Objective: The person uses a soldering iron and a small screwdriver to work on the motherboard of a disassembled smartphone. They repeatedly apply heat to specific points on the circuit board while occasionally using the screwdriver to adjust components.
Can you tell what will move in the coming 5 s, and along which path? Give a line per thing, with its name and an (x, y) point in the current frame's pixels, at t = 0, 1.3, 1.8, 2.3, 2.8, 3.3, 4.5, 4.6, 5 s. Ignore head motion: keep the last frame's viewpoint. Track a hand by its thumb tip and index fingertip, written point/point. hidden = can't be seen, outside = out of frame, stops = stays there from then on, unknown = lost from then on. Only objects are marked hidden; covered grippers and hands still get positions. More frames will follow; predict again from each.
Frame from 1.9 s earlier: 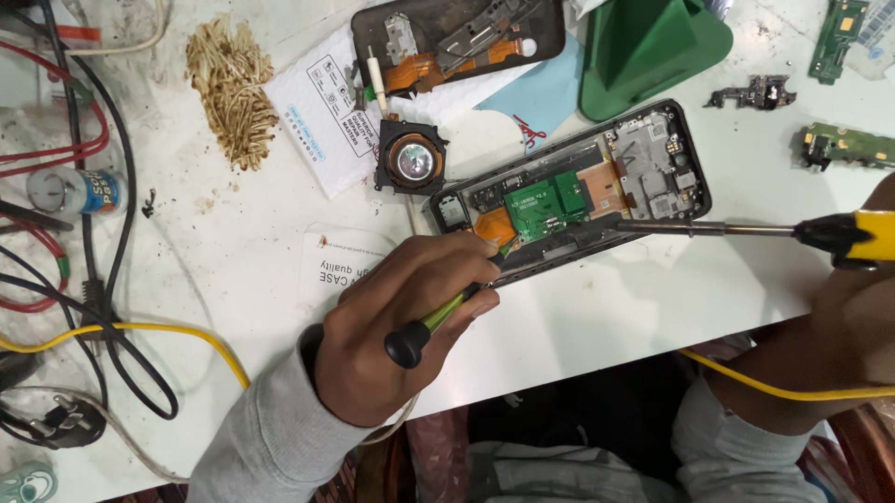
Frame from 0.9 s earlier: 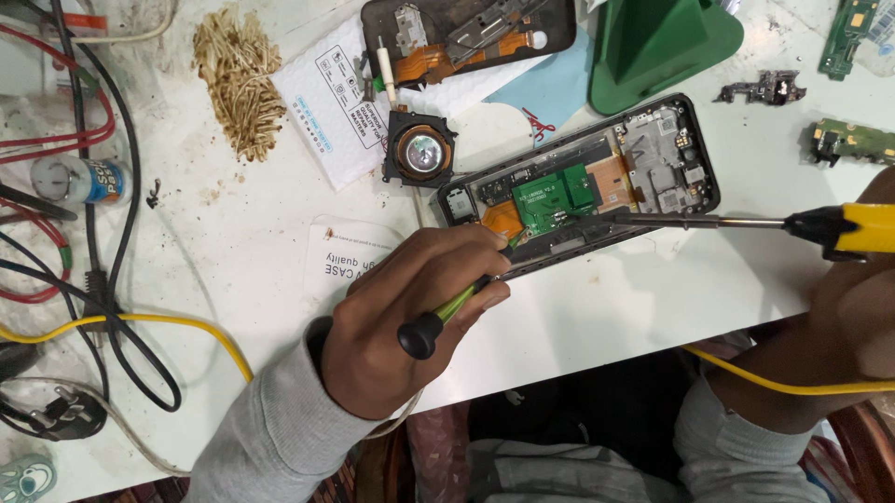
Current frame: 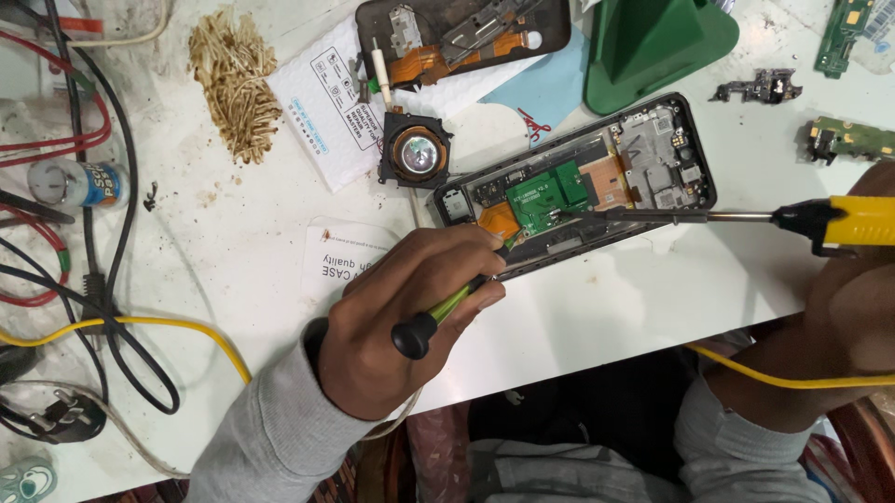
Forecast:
yellow soldering iron: (805, 219) (807, 214) (793, 215) (804, 209) (782, 216) (796, 211) (776, 212) (769, 213) (786, 211)
right hand: (869, 193)/(824, 186) (867, 196)/(829, 189) (867, 198)/(829, 189) (868, 199)/(831, 190) (868, 201)/(833, 192) (869, 200)/(834, 191) (869, 204)/(837, 193) stops

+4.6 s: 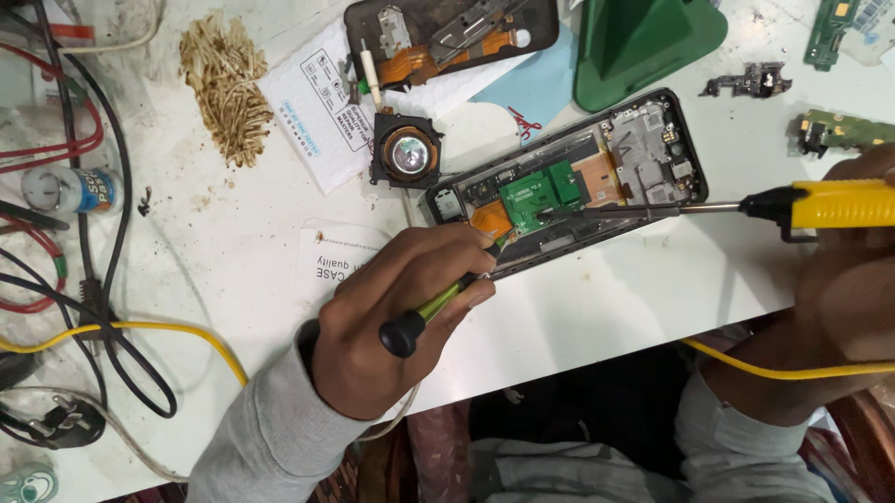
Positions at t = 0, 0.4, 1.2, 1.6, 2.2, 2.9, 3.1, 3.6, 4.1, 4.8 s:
yellow soldering iron: (771, 205) (788, 203) (776, 200) (778, 202) (782, 204) (784, 198) (770, 197) (767, 195) (863, 170) (790, 206)
right hand: (873, 196)/(841, 185) (875, 198)/(843, 187) (877, 203)/(846, 189) (879, 204)/(848, 191) (877, 208)/(851, 195) (878, 211)/(853, 196) outside/(862, 198) (879, 219)/(852, 210) (891, 216)/(865, 221) outside/(870, 234)

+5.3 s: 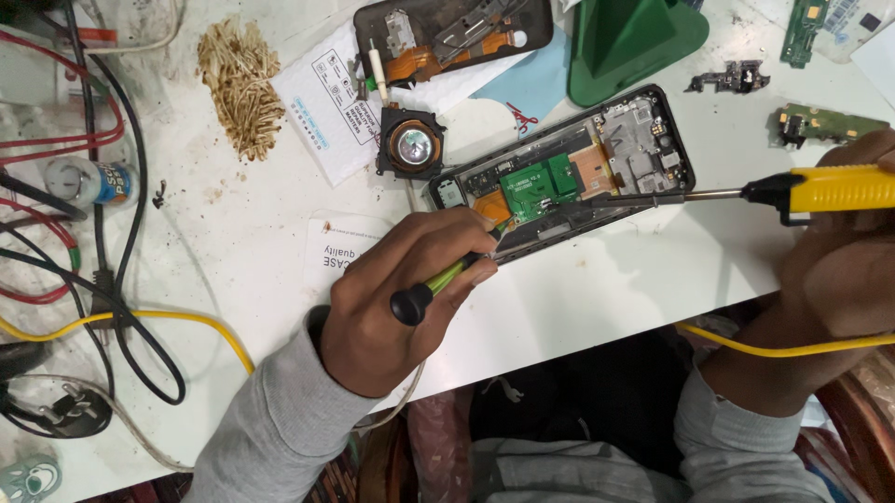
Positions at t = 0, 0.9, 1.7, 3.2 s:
yellow soldering iron: (772, 191) (764, 197) (778, 219) (760, 225)
right hand: (861, 187)/(839, 208) (860, 184)/(828, 199) (840, 225)/(827, 222) (833, 225)/(839, 211)

